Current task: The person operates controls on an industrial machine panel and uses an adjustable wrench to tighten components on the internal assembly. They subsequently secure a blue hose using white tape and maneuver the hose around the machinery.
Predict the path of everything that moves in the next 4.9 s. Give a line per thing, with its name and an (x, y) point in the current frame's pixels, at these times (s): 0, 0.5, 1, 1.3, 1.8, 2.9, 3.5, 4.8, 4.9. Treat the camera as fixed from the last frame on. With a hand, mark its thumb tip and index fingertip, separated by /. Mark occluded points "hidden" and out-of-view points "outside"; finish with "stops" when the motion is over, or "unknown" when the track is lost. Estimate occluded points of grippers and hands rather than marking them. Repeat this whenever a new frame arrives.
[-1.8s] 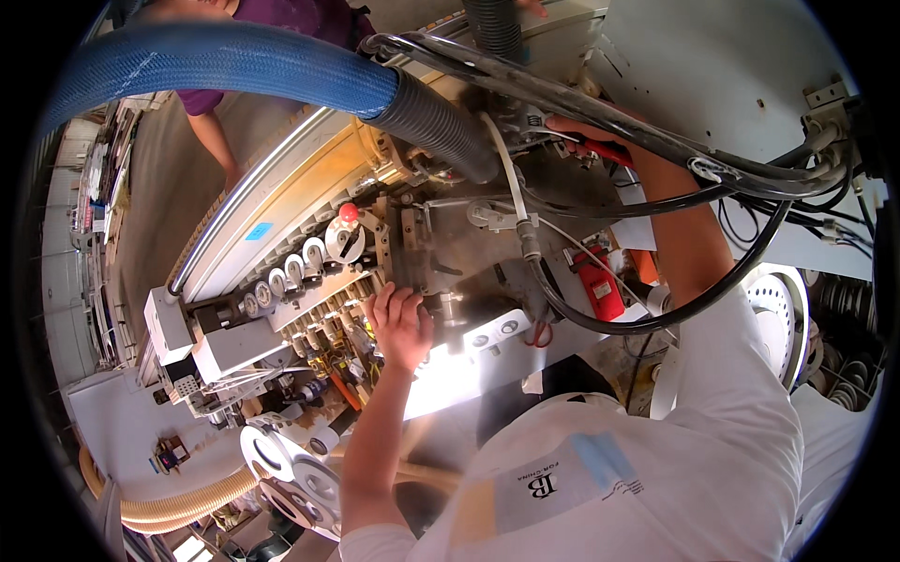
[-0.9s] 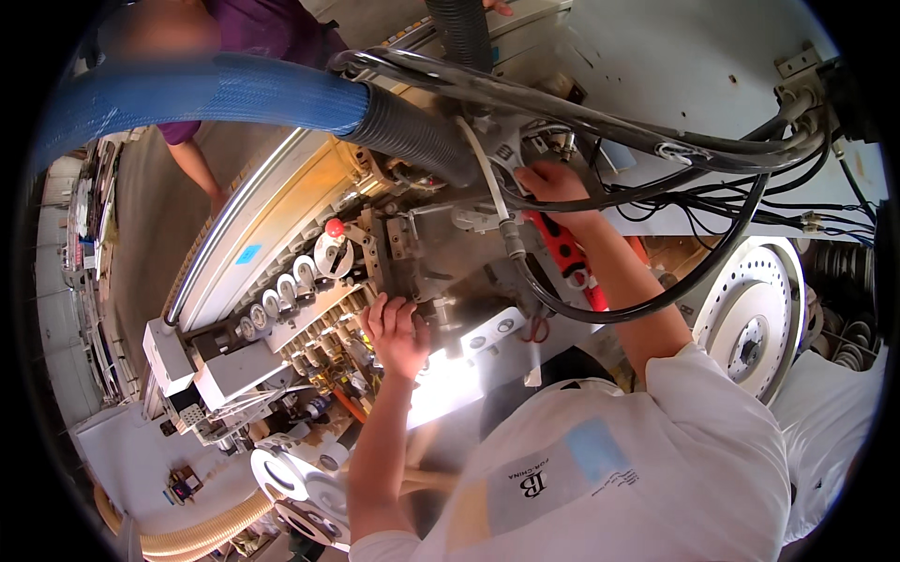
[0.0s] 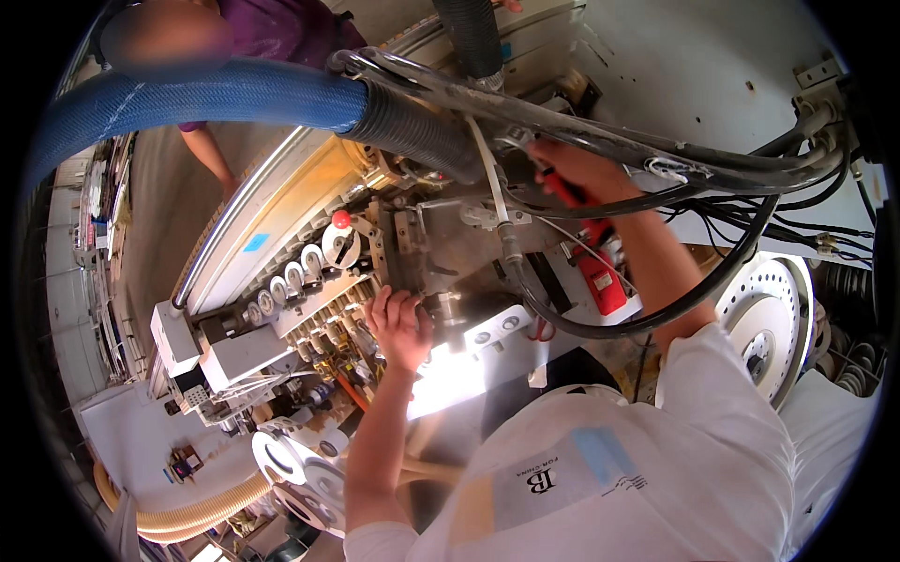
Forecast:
red-handled adjustable wrench: (551, 180) (580, 158) (523, 208) (498, 200) (568, 158) (513, 208) (582, 149) (564, 161) (573, 146)
right hand: (533, 145)/(532, 155) (571, 137)/(575, 154) (517, 171)/(515, 184) (497, 174)/(504, 180) (543, 131)/(549, 145) (499, 163)/(502, 181) (558, 130)/(565, 144) (544, 131)/(549, 147) (553, 124)/(559, 141)

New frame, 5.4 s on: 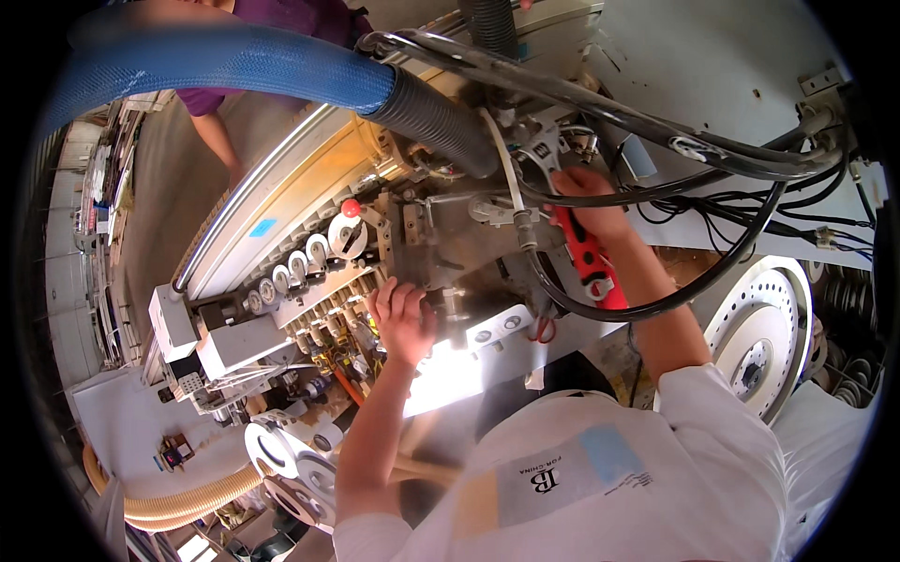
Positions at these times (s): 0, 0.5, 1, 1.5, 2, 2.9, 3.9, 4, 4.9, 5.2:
red-handled adjustable wrench: (565, 215) (514, 200) (564, 169) (532, 203) (505, 190) (597, 181) (526, 197) (560, 176) (541, 206) (513, 196)
right hand: (553, 173)/(550, 191) (516, 160)/(516, 175) (548, 139)/(553, 159) (522, 163)/(522, 178) (508, 161)/(505, 168) (581, 156)/(584, 171) (519, 153)/(520, 164) (536, 140)/(539, 155) (534, 174)/(536, 190) (512, 161)/(513, 177)

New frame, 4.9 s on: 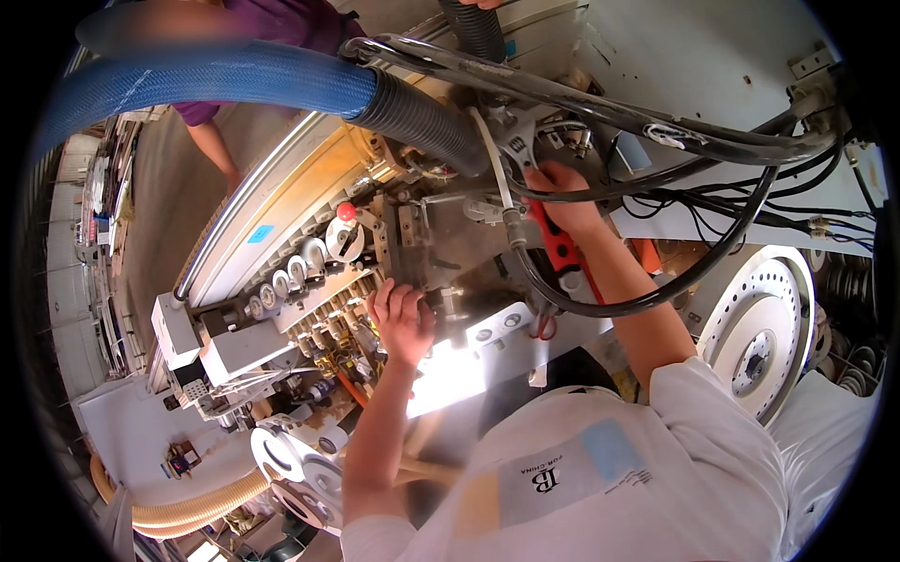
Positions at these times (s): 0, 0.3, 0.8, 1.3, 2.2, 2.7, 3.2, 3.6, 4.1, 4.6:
red-handled adjustable wrench: (537, 204) (508, 195) (578, 142) (556, 208) (579, 142) (601, 197) (516, 209) (506, 200) (576, 149) (534, 200)
right hand: (529, 172)/(531, 187) (507, 160)/(508, 176) (560, 123)/(567, 138) (548, 170)/(546, 185) (557, 119)/(563, 137) (578, 179)/(587, 191) (503, 177)/(513, 189) (497, 159)/(504, 172) (554, 132)/(563, 143) (517, 168)/(527, 186)

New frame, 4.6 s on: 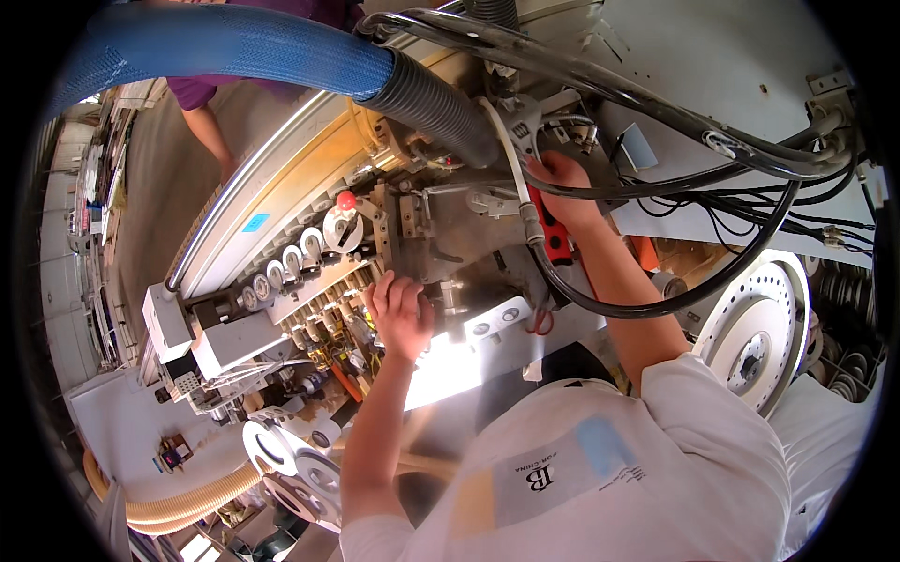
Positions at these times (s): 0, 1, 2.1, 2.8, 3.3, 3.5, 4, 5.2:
red-handled adjustable wrench: (539, 192) (583, 156) (529, 193) (594, 186) (530, 195) (531, 192) (571, 161) (506, 184)
right hand: (523, 160)/(531, 179) (568, 138)/(581, 158) (514, 149)/(519, 167) (577, 159)/(582, 178) (519, 159)/(524, 175) (520, 156)/(523, 173) (550, 135)/(552, 150) (508, 152)/(507, 167)

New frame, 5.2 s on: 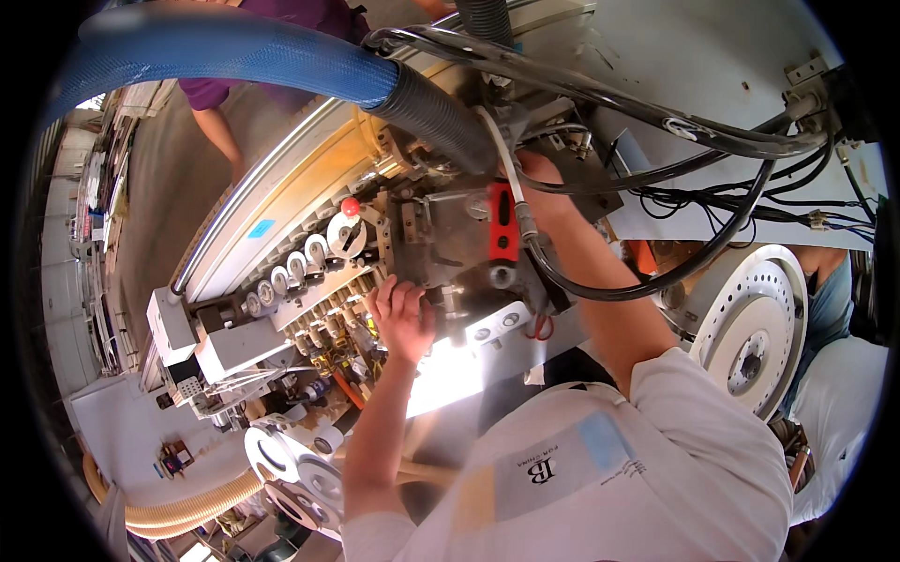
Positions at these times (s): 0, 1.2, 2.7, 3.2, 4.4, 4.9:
red-handled adjustable wrench: (502, 191) (527, 204) (531, 196) (580, 138) (507, 194) (570, 135)
right hand: (503, 160)/(503, 175) (512, 171)/(516, 185) (516, 158)/(525, 173) (552, 117)/(561, 130) (501, 165)/(504, 170) (553, 130)/(557, 134)

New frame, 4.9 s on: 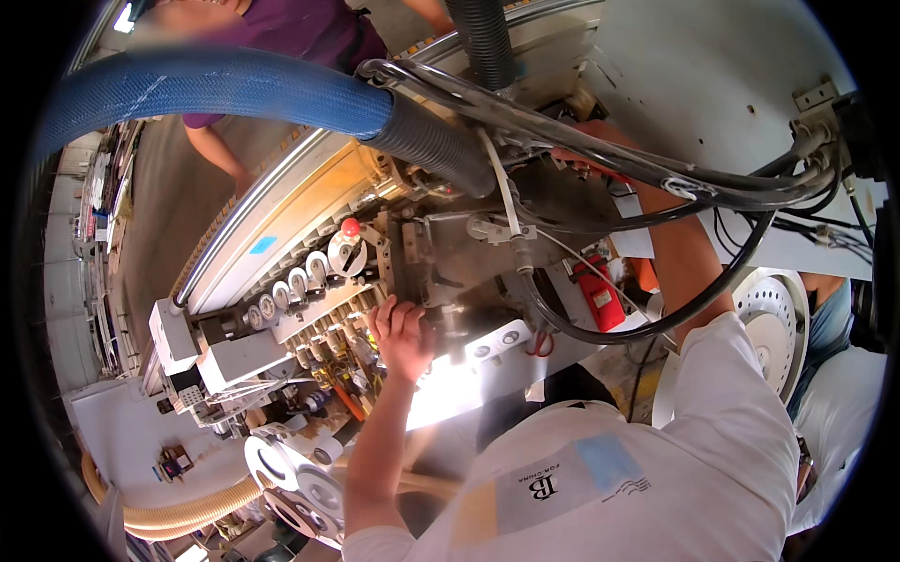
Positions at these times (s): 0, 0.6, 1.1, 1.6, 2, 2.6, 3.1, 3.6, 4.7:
red-handled adjustable wrench: (577, 156) (555, 229) (518, 220) (580, 173) (568, 226) (520, 216) (580, 163) (581, 234) (586, 161)
right hand: (560, 151)/(564, 154) (540, 195)/(542, 208) (512, 177)/(510, 189) (564, 146)/(570, 165) (557, 190)/(556, 206) (516, 180)/(516, 195) (564, 155)/(566, 169) (573, 207)/(572, 220) (561, 139)/(574, 154)

